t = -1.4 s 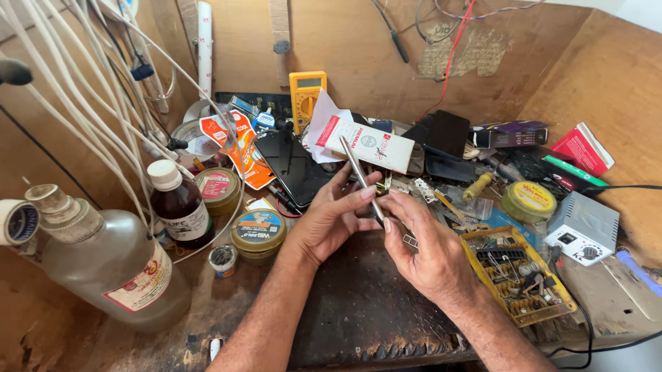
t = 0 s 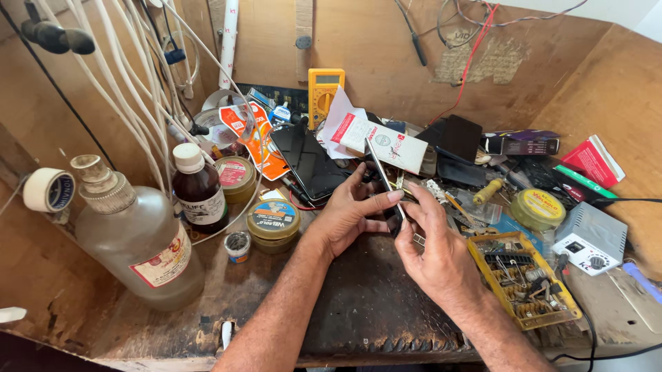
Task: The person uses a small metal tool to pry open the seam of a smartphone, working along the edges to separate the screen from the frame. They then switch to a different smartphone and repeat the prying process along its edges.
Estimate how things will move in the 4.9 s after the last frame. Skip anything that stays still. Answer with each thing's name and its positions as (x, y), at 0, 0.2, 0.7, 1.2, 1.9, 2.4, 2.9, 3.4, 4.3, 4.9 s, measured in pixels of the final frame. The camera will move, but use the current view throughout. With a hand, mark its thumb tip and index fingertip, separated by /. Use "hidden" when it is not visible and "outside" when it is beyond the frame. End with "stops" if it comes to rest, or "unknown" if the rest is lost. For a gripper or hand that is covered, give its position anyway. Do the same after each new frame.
left hand: (392, 197)/(366, 165) (386, 197)/(380, 158) (387, 202)/(389, 161) (381, 187)/(382, 157) (369, 166)/(384, 170) (372, 172)/(374, 155) (373, 175)/(370, 155) (368, 172)/(377, 163) (376, 180)/(377, 156) (377, 181)/(374, 159)
right hand: (404, 227)/(416, 187) (401, 224)/(425, 188) (400, 225)/(423, 196) (427, 204)/(437, 178) (408, 219)/(408, 201) (405, 217)/(404, 194) (407, 216)/(404, 194) (409, 220)/(406, 196) (411, 227)/(414, 195) (409, 223)/(408, 199)

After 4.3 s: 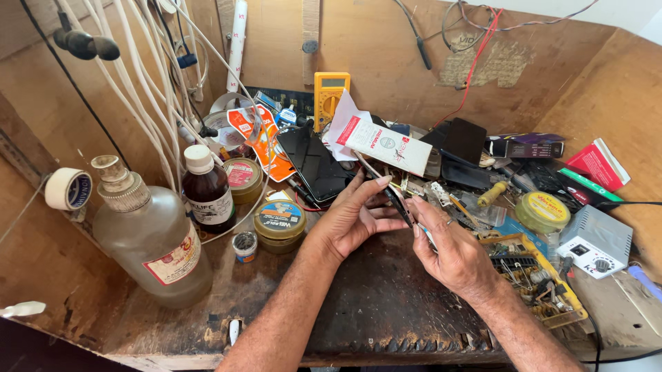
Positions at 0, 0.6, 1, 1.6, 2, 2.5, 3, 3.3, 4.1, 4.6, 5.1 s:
slim rose-gold smartphone: (386, 188) (384, 188) (382, 184) (382, 184) (381, 182) (381, 179) (386, 176) (390, 177) (385, 195) (373, 196) (372, 198)
left hand: (382, 182)/(382, 160) (383, 184)/(380, 162) (386, 184)/(375, 155) (385, 184)/(378, 156) (386, 186)/(375, 154) (382, 179)/(375, 155) (380, 171)/(385, 153) (393, 189)/(385, 152) (362, 141)/(360, 139) (336, 139)/(361, 160) (332, 142)/(360, 163)
right hand: (416, 229)/(420, 198) (415, 226)/(414, 202) (412, 215)/(413, 189) (407, 204)/(406, 192) (406, 204)/(406, 192) (428, 200)/(418, 189) (436, 205)/(424, 203) (438, 209)/(420, 209) (413, 226)/(421, 205) (402, 236)/(397, 223) (400, 236)/(395, 225)

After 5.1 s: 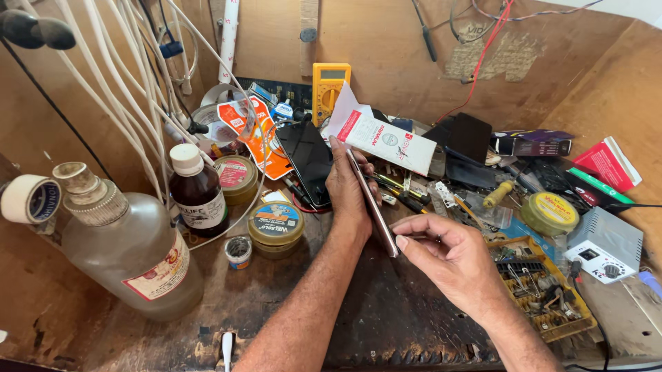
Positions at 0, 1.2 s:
right hand: (403, 245)/(397, 232) (383, 238)/(378, 214)

